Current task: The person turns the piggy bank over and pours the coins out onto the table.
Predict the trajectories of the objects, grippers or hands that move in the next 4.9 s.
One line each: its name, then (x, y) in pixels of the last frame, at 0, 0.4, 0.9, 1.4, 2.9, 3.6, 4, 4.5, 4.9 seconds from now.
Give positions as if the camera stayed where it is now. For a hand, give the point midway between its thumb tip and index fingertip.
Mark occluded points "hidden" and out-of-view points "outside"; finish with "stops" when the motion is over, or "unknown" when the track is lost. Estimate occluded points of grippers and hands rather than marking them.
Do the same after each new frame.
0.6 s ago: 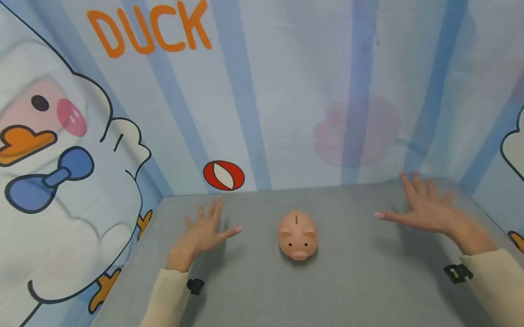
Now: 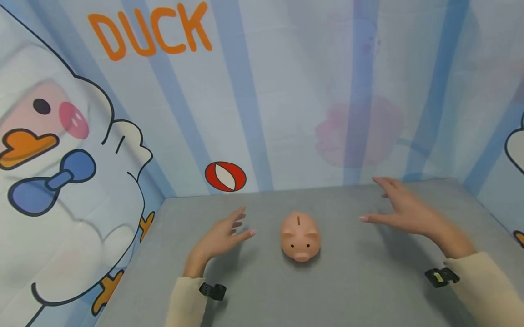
left hand: (251, 215) (265, 226) (278, 229) (284, 229) (288, 225) (293, 223) stops
right hand: (357, 195) (337, 204) (317, 219) (306, 226) (303, 223) (308, 223) (311, 223) (307, 229) (307, 231)

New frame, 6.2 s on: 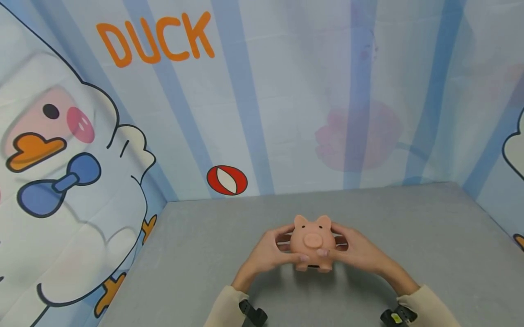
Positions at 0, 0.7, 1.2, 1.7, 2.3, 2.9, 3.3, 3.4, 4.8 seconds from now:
round black stopper: (313, 266) (311, 266) (310, 266) (314, 266) (319, 252) (319, 254) (318, 254) (319, 252) (317, 239)
right hand: (312, 230) (315, 233) (314, 235) (316, 235) (322, 228) (322, 230) (323, 228) (322, 230) (316, 237)

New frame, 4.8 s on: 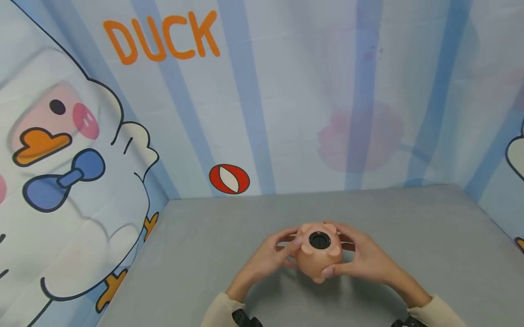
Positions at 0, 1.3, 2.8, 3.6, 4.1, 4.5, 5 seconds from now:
left hand: (299, 227) (303, 240) (303, 226) (310, 235) (314, 242) stops

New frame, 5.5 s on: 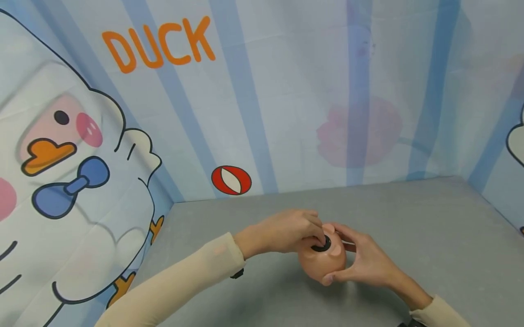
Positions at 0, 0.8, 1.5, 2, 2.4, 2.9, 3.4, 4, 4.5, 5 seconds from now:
round black stopper: (322, 243) (322, 243) (322, 243) (321, 244) (318, 238) (303, 228) (285, 226) (259, 229) (247, 233) (230, 238)
left hand: (316, 240) (317, 239) (313, 234) (314, 233) (309, 225) (296, 224) (279, 222) (257, 225) (247, 229) (230, 232)

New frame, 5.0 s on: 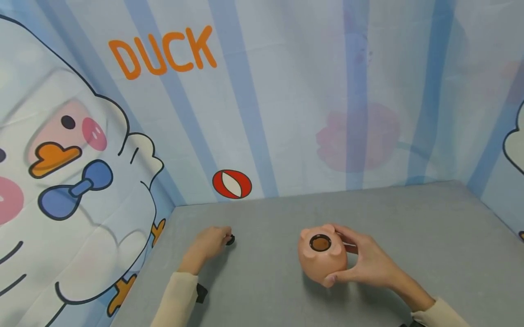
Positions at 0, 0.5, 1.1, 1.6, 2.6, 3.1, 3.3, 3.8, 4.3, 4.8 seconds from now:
round black stopper: (229, 240) (222, 244) stops
left hand: (231, 235) (223, 238) (223, 240) (226, 237) (273, 225) (298, 234) (305, 236) (312, 238) (315, 239) (310, 234)

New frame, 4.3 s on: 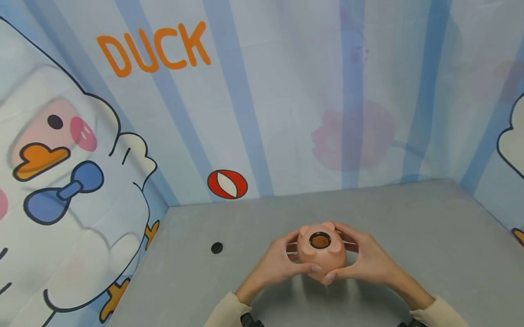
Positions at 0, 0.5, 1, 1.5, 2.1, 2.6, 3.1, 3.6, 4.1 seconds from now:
pink piggy bank: (322, 252) (316, 245) (311, 241) (313, 243) (314, 240) (317, 238) (316, 240) stops
left hand: (312, 238) (307, 234) (303, 232) (301, 234) (302, 233) (299, 226) (303, 228) (302, 231) (299, 226)
right hand: (321, 239) (317, 233) (324, 219) (323, 222) (322, 221) (323, 222) (322, 225) (322, 226) (326, 220)

